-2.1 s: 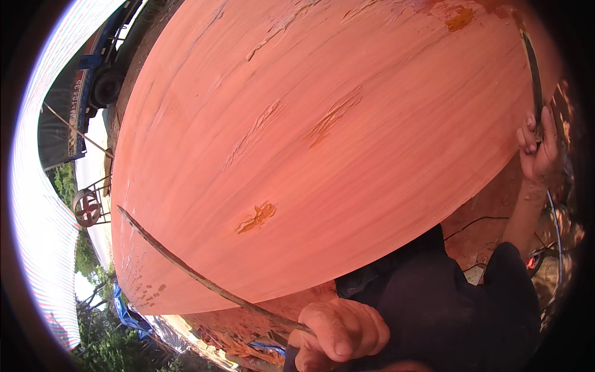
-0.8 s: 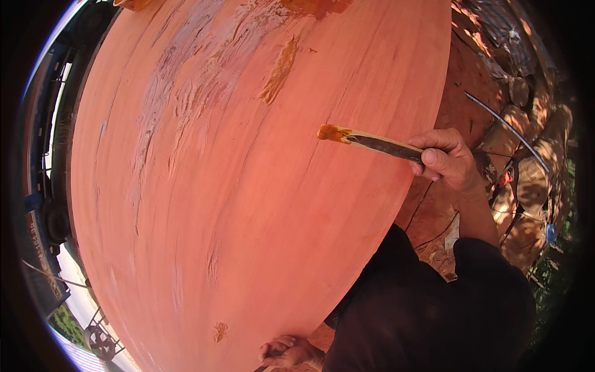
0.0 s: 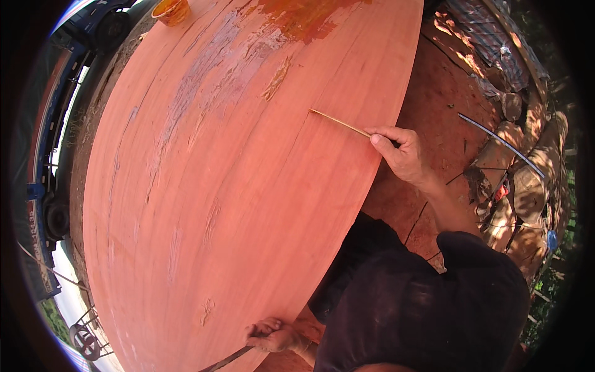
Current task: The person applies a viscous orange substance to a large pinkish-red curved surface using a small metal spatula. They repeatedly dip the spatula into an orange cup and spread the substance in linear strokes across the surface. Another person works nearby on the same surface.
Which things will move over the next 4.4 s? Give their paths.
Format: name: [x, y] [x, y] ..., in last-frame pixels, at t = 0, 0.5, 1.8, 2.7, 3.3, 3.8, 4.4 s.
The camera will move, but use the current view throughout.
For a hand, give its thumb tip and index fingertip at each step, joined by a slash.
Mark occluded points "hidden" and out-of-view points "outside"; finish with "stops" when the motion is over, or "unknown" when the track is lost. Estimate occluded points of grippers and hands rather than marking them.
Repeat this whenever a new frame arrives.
yellow-edged spatula with orange-coated tip: [346, 126] [343, 121] [357, 79] [389, 23] [391, 10] [382, 20] outside
left hand: [242, 345]/[249, 325] [241, 342]/[249, 324] [246, 329]/[254, 316] [252, 297]/[262, 285] [252, 293]/[260, 281] [254, 294]/[261, 284] [257, 296]/[263, 286]
right hand: [373, 138]/[366, 136] [370, 141]/[366, 130] [393, 88]/[377, 87] [409, 34]/[402, 33] [405, 17]/[401, 14] [401, 27]/[397, 25] outside

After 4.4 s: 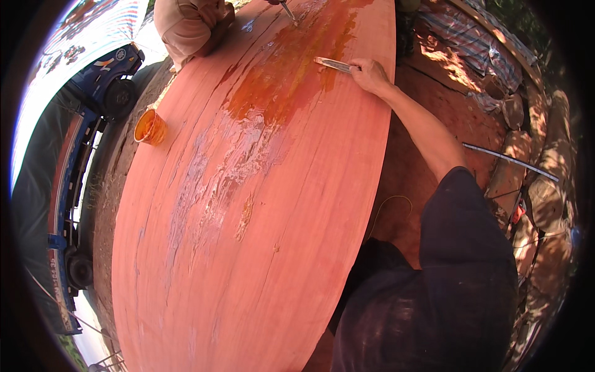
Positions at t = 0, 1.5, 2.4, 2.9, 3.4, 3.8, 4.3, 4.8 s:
yellow-edged spatula with orange-coated tip: [337, 65] [353, 85] [352, 92] [349, 85] [348, 95] [340, 116] [352, 93] [340, 113]
left hand: [262, 369]/[268, 361] [259, 368]/[263, 362] [262, 371]/[265, 366] [261, 371]/[264, 365] [262, 371]/[264, 367] [262, 371]/[264, 367] outside/[266, 371] outside
right hand: [354, 68]/[349, 66] [373, 90]/[369, 85] [368, 102]/[364, 97] [367, 90]/[362, 85] [366, 99]/[359, 94] [361, 124]/[354, 117] [369, 100]/[362, 95] [363, 124]/[357, 116]

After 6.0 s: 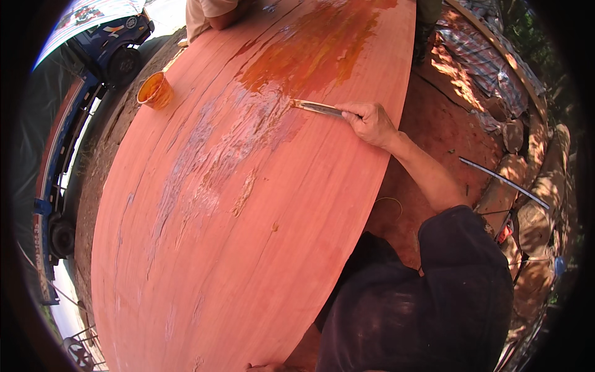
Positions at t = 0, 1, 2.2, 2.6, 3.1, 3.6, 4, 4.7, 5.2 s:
yellow-edged spatula with orange-coated tip: [323, 109] [335, 171] [301, 242] [298, 261] [304, 249] [305, 231] [291, 262] [312, 221] [302, 232]
left hand: [247, 366]/[247, 364] outside/[247, 365] outside/[256, 361] [245, 370]/[259, 359] stops
right hand: [344, 113]/[337, 106] [364, 169]/[353, 171] [325, 267]/[317, 256] [324, 278]/[318, 267] [327, 263]/[322, 252] [330, 236]/[322, 227] [316, 282]/[308, 275] [334, 231]/[327, 220] [329, 238]/[320, 231]

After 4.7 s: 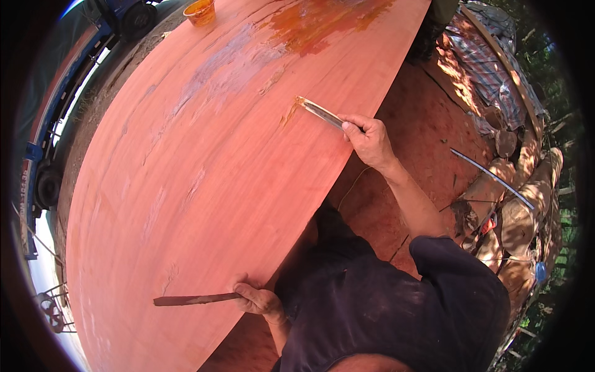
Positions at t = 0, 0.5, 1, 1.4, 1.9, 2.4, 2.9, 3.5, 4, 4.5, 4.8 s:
yellow-edged spatula with orange-coated tip: [325, 115] [315, 124] [299, 149] [301, 154] [322, 130] [310, 135] [317, 137] [300, 146] [292, 166] [298, 163] [326, 124]
right hand: [345, 125]/[338, 119] [339, 131]/[332, 126] [322, 175]/[314, 166] [325, 173]/[321, 163] [343, 144]/[338, 137] [331, 142]/[324, 138] [340, 149]/[334, 142] [322, 169]/[319, 157] [320, 182]/[314, 172] [326, 175]/[320, 164] [344, 136]/[339, 129]

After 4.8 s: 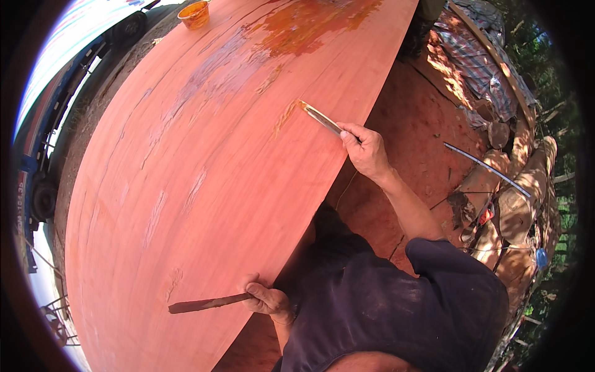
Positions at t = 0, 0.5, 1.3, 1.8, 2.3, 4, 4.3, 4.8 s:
yellow-edged spatula with orange-coated tip: [324, 120] [312, 139] [293, 173] [314, 77] [308, 81] [304, 145] [288, 169] [307, 139]
right hand: [343, 131]/[338, 124] [333, 153]/[328, 143] [322, 181]/[316, 169] [335, 84]/[327, 82] [329, 88]/[323, 84] [331, 161]/[323, 150] [317, 188]/[310, 180] [329, 151]/[323, 143]

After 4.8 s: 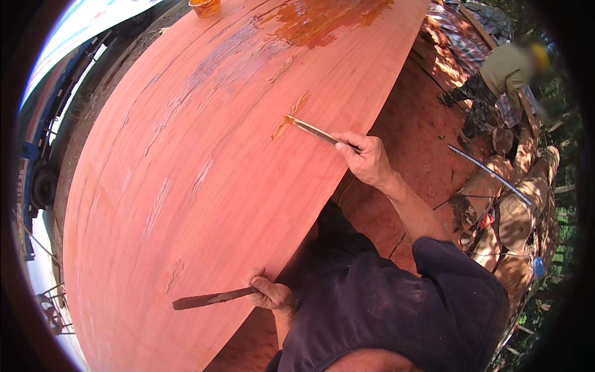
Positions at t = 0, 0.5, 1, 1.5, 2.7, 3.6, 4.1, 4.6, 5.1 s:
yellow-edged spatula with orange-coated tip: [318, 133] [296, 158] [296, 154] [286, 184] [401, 54] [386, 13] [385, 15] [384, 17] [381, 20]
long dark flat scraper stick: [217, 298] [216, 297] [210, 293] [205, 287] hidden hidden hidden hidden hidden
left hand: [250, 281]/[261, 270] [249, 280]/[260, 269] [242, 278]/[256, 268] [239, 277]/[251, 265] [241, 228]/[240, 226] [242, 245]/[240, 247] [242, 244]/[239, 247] [245, 250]/[242, 253] [246, 249]/[243, 253]
right hand: [340, 146]/[333, 138] [320, 183]/[312, 170] [317, 178]/[312, 164] [309, 200]/[302, 190] [418, 65]/[410, 62] [396, 14]/[395, 17] [396, 18]/[396, 21] [396, 19]/[395, 21] [394, 23]/[392, 24]

